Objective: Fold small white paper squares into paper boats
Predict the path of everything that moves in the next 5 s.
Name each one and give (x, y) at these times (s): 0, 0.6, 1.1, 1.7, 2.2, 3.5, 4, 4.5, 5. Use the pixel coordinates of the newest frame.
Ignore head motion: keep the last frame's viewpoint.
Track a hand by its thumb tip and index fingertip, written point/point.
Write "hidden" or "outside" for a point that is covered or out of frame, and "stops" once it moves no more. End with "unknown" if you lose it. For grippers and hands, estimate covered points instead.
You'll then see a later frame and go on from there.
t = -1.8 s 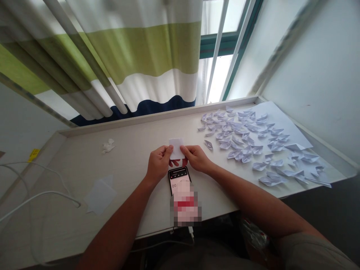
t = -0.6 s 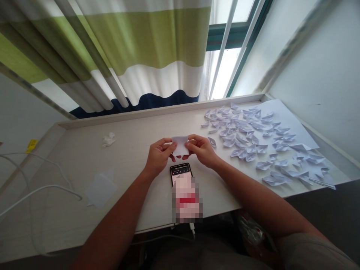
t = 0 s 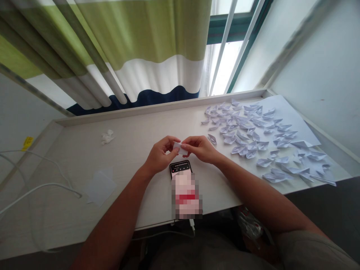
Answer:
small white folded paper: (180, 148) (178, 140) (184, 148) (176, 140) (175, 139) (181, 143) (183, 145) (178, 143) (181, 144)
left hand: (181, 149)/(180, 142) (180, 140)/(179, 145) (186, 146)/(184, 155) (178, 139)/(179, 144) (179, 141)/(176, 141) (186, 145)/(181, 138) (183, 142)/(180, 141) (182, 141)/(175, 131) (184, 144)/(180, 135)
right hand: (181, 145)/(181, 146) (180, 142)/(184, 150) (184, 136)/(191, 150) (178, 146)/(181, 146) (179, 147)/(177, 145) (185, 140)/(184, 142) (183, 142)/(182, 141) (183, 143)/(179, 141) (182, 141)/(184, 139)

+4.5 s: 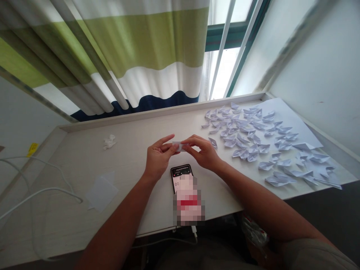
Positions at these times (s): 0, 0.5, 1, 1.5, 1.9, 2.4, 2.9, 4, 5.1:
small white folded paper: (178, 147) (182, 148) (181, 149) (183, 151) (184, 147) (184, 151) (183, 152) (185, 143) (186, 140)
left hand: (182, 145)/(176, 135) (185, 148)/(181, 140) (183, 146)/(179, 144) (185, 149)/(181, 147) (183, 147)/(181, 145) (183, 148)/(183, 149) (181, 146)/(181, 148) (181, 147)/(183, 142) (186, 150)/(184, 148)
right hand: (183, 147)/(180, 145) (183, 145)/(185, 143) (182, 148)/(181, 145) (183, 147)/(184, 148) (179, 150)/(182, 151) (177, 154)/(181, 160) (179, 149)/(190, 157) (184, 149)/(181, 148) (184, 149)/(185, 147)

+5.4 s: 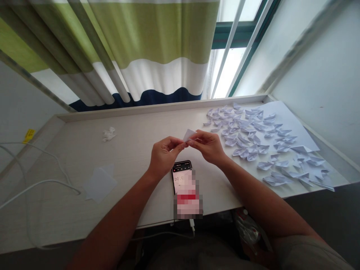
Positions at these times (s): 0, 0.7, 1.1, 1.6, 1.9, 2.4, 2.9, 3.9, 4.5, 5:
small white folded paper: (189, 136) (190, 137) (189, 138) (187, 140) (188, 138) (191, 139) (187, 138) (185, 140) stops
left hand: (190, 145)/(185, 144) (191, 146)/(186, 143) (189, 144)/(185, 143) (189, 143)/(184, 143) (187, 144)/(184, 144) (192, 147)/(188, 142) (188, 142)/(185, 140) (185, 140)/(179, 138) (185, 142)/(183, 138) (180, 135)/(183, 140)
right hand: (187, 144)/(189, 142) (185, 142)/(194, 141) (187, 140)/(190, 128) (187, 140)/(185, 132) (186, 139)/(186, 135) (187, 142)/(188, 131) (189, 139)/(191, 127) (187, 141)/(186, 134) (187, 141)/(187, 139) (188, 139)/(189, 139)

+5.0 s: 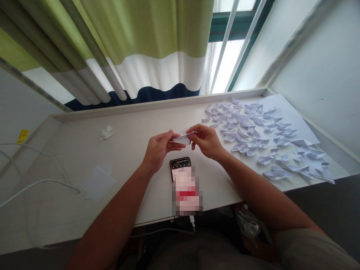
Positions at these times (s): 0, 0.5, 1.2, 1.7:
left hand: (177, 131)/(181, 137) (184, 141)/(180, 136) (180, 140)/(181, 132) (178, 138)/(181, 137)

